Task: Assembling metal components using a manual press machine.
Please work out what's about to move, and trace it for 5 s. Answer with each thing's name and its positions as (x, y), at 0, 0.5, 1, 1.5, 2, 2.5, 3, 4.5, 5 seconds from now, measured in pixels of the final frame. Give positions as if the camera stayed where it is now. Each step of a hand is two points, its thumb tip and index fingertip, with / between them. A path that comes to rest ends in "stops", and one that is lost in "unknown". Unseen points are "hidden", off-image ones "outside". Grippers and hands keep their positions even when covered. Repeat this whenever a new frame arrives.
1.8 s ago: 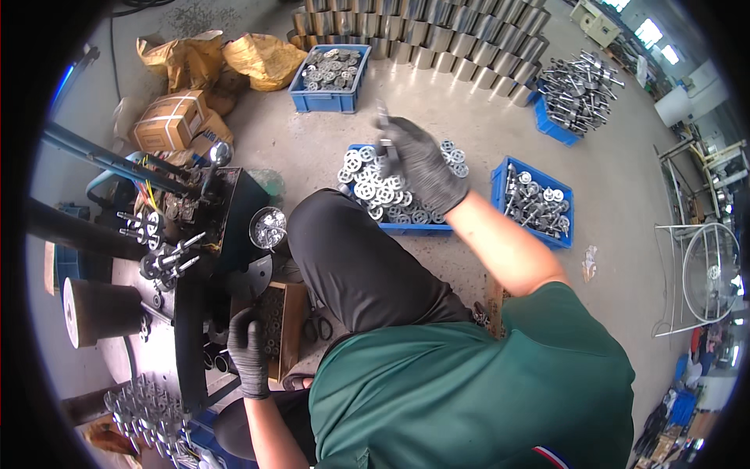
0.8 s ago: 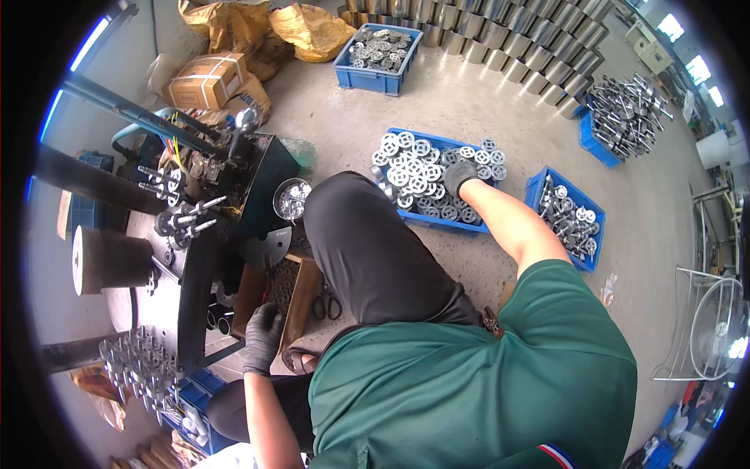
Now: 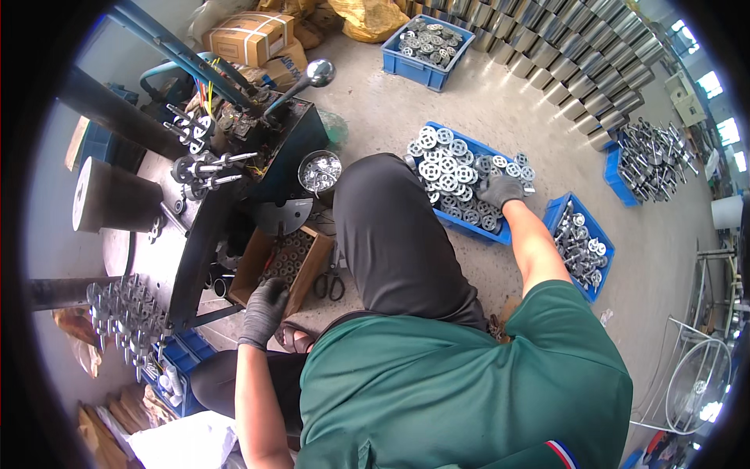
steel shaft with bearing: (516, 189) (434, 201) (242, 242) (227, 228) (229, 220) (213, 213) (210, 221) (66, 175) (70, 176)
round perforated metal rotor: (485, 183) (502, 182) (178, 236) (100, 212) (78, 178) (78, 184) (77, 192) stops
blue press lever with ball knob: (291, 94) (291, 94) (291, 94) (291, 94) (291, 94) (291, 94) (291, 94) (258, 64) (269, 104)
left hand: (285, 295)/(282, 285) (298, 290)/(293, 276) (272, 267)/(263, 239) (256, 239)/(253, 229) (255, 224)/(251, 218) (228, 220)/(229, 210) (231, 226)/(228, 220) (61, 168)/(55, 171) (62, 169)/(56, 172)
right hand: (480, 192)/(492, 188) (505, 188)/(491, 189) (203, 246)/(188, 205) (113, 205)/(115, 179) (84, 176)/(85, 143) (84, 186)/(85, 151) (166, 85)/(151, 103) (184, 17)/(200, 9) (253, 94)/(231, 56)

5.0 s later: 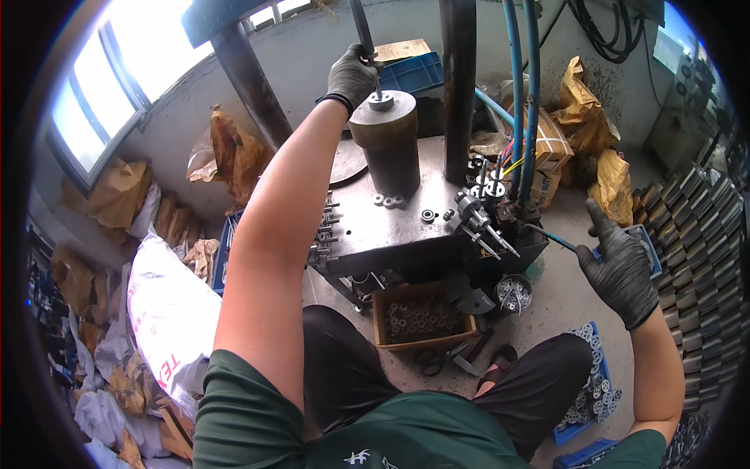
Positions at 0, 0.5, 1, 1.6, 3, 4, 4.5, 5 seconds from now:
steel shaft with bearing: (376, 77) (377, 70) (379, 62) (380, 65) (379, 82) stops
steel pressing sleeve tube: (361, 23) (371, 28) (373, 30) (374, 28) (375, 50) hidden hidden (381, 62)
blue press lever with ball knob: (562, 243) (560, 246) (561, 273) (561, 268) (566, 242) (563, 273) (564, 262) (563, 264)
left hand: (378, 64)/(367, 55) (384, 66)/(373, 55) (385, 77)/(383, 74) (382, 73)/(380, 74) (365, 62)/(378, 74) (377, 64)/(382, 73) (381, 71)/(388, 71) (379, 73)/(385, 79)
right hand: (583, 247)/(590, 207) (576, 280)/(575, 252) (570, 332)/(570, 319) (577, 322)/(576, 314) (596, 252)/(589, 234) (571, 334)/(570, 329) (583, 313)/(578, 296) (582, 316)/(577, 304)

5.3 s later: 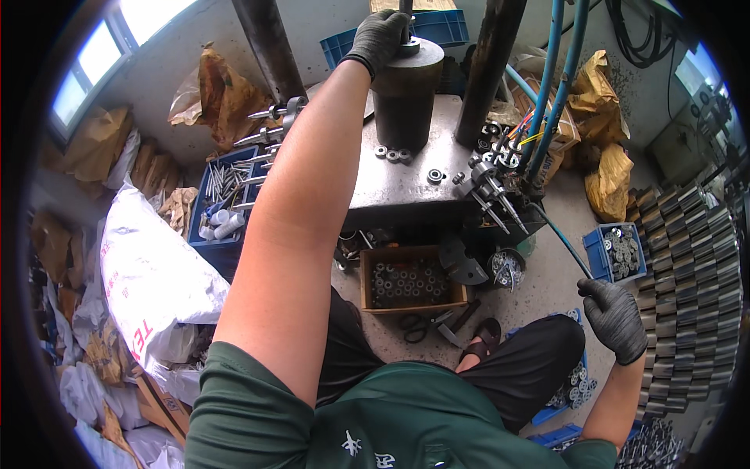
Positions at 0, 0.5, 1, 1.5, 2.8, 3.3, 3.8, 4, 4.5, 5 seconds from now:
steel shaft with bearing: (407, 32) (405, 32) hidden hidden (434, 256) (423, 243) (413, 249) (380, 245) (274, 140) (301, 138)
round perforated metal rotor: (408, 47) (408, 47) (412, 46) hidden (457, 276) (445, 264) (432, 268) (406, 266) (287, 146) (312, 142)
steel pressing sleeve tube: (405, 6) (405, 6) (406, 4) (441, 65) (422, 181) stops
blue press lever with ball knob: (567, 246) (572, 236) (588, 176) (582, 176) (586, 241) stops
left hand: (405, 18)/(408, 23) (405, 17)/(410, 15) (413, 17)/(416, 18) (444, 98)/(442, 89) (446, 271)/(451, 251) (439, 260)/(438, 232) (415, 248)/(418, 237) (367, 226)/(372, 223) (276, 164)/(279, 160) (326, 174)/(335, 164)
right hand: (587, 302)/(582, 289) (610, 260)/(605, 246) (626, 101)/(624, 92) (617, 105)/(622, 104) (480, 260)/(454, 255) (475, 253)/(443, 263) (448, 260)/(429, 258) (440, 260)/(416, 265) (436, 265)/(413, 267) (426, 265)/(410, 265)

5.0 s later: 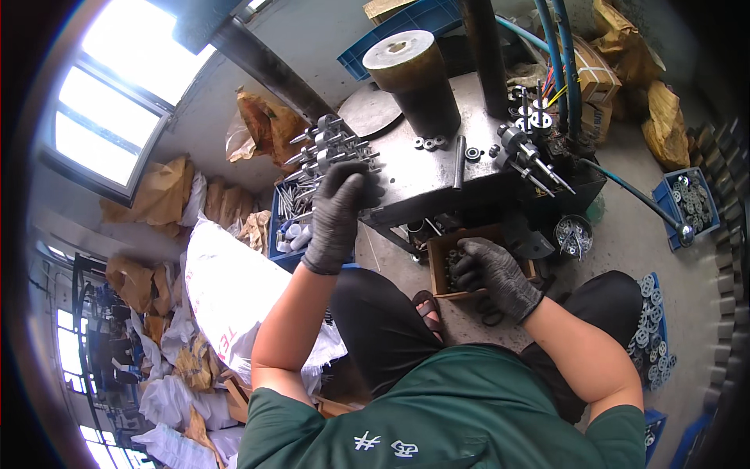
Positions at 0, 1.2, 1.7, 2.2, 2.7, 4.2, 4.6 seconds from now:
small ring bearing: (461, 249) (500, 265) (524, 273) hidden hidden (518, 205) (532, 200)
plain steel shaft: hidden hidden hidden hidden hidden (485, 214) (522, 236)
left hand: (358, 177)/(365, 167) (478, 257)/(477, 235) (343, 277)/(342, 276) (360, 312)/(356, 309) (365, 311)/(359, 320) (483, 239)/(496, 217) (514, 272)/(517, 260)
right hand: (471, 243)/(459, 246) (494, 239)/(484, 243) (524, 271)/(517, 257) (532, 279)/(522, 275) (534, 281)/(522, 277) (526, 213)/(522, 192) (538, 210)/(533, 187)

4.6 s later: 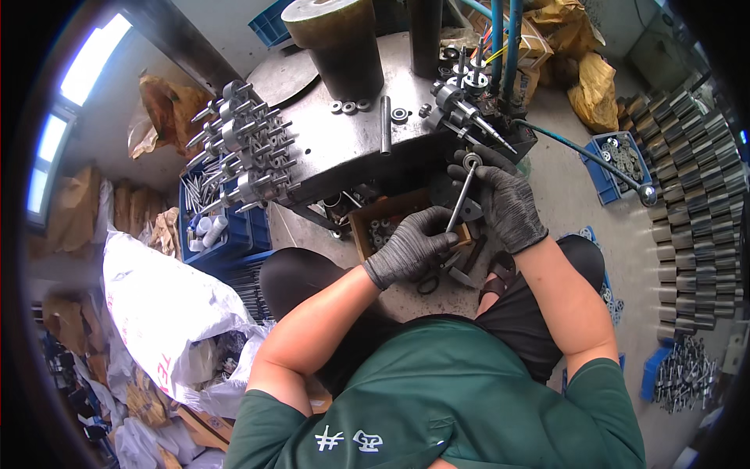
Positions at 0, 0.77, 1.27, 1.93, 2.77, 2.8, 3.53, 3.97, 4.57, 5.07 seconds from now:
small ring bearing: (472, 161) (461, 167) (440, 190) (622, 224) hidden hidden hidden hidden hidden hidden
plain steel shaft: (462, 199) (451, 200) (441, 187) (622, 224) (615, 302) (618, 299) hidden hidden (608, 320) (459, 228)
round perforated metal rotor: hidden hidden hidden hidden hidden hidden (597, 298) (611, 302) (629, 291) (452, 171)
left hand: (458, 239)/(458, 225) (452, 234)/(451, 224) (443, 226)/(443, 215) (435, 251)/(440, 233) (409, 263)/(412, 249) (405, 263)/(408, 249) (410, 267)/(411, 252) (405, 269)/(403, 255) (434, 273)/(442, 254) (467, 247)/(475, 216)
right hand: (480, 171)/(472, 147) (467, 166)/(455, 160) (444, 181)/(431, 180) (620, 232)/(618, 224) (601, 294)/(603, 293) (598, 289)/(600, 288) (600, 296)/(597, 297) (589, 287)/(583, 292) (625, 307)/(631, 271) (447, 200)/(461, 148)

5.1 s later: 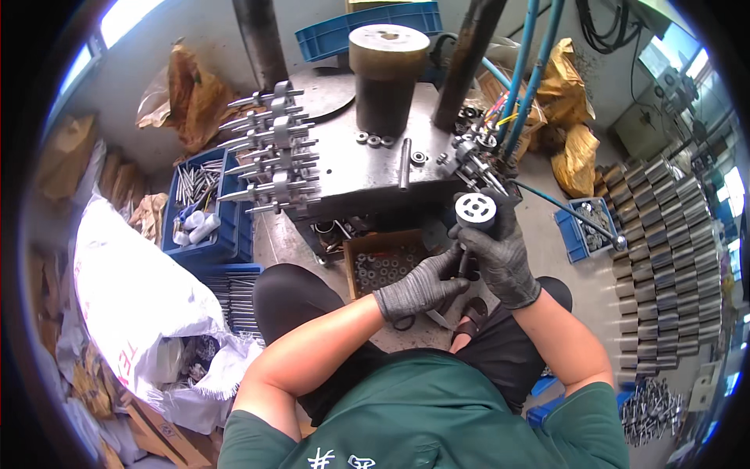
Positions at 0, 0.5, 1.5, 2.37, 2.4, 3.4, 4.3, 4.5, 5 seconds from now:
steel pressing sleeve tube: (405, 163) (405, 163) (406, 160) (407, 143) (405, 138) outside outside outside outside
blue press lever with ball knob: (567, 209) (567, 209) (567, 209) (560, 203) (559, 201) (555, 157) (562, 201) (554, 198) (547, 212)
small ring bearing: hidden (413, 221) (420, 190) (414, 187) (413, 185) (361, 0) outside stops
plain steel shaft: (464, 261) (411, 221) (422, 198) (418, 205) (417, 202) (367, 12) (384, 12) (383, 7) outside
round perforated metal rotor: (475, 210) (454, 76) (401, 26) (392, 34) stops
left hand: (466, 279)/(474, 254) (431, 248)/(431, 242) (429, 214)/(431, 209) (425, 211)/(420, 186) (424, 207)/(418, 179) (368, 2)/outside (393, 2)/outside (390, 10)/outside (393, 13)/(386, 14)
right hand: (465, 234)/(479, 193) (446, 86)/(458, 68) (394, 33)/(407, 20) (595, 218)/(588, 209) (596, 214)/(588, 204) (580, 93)/(581, 94) (583, 214)/(586, 194) (578, 231)/(576, 211) (575, 265)/(566, 246)

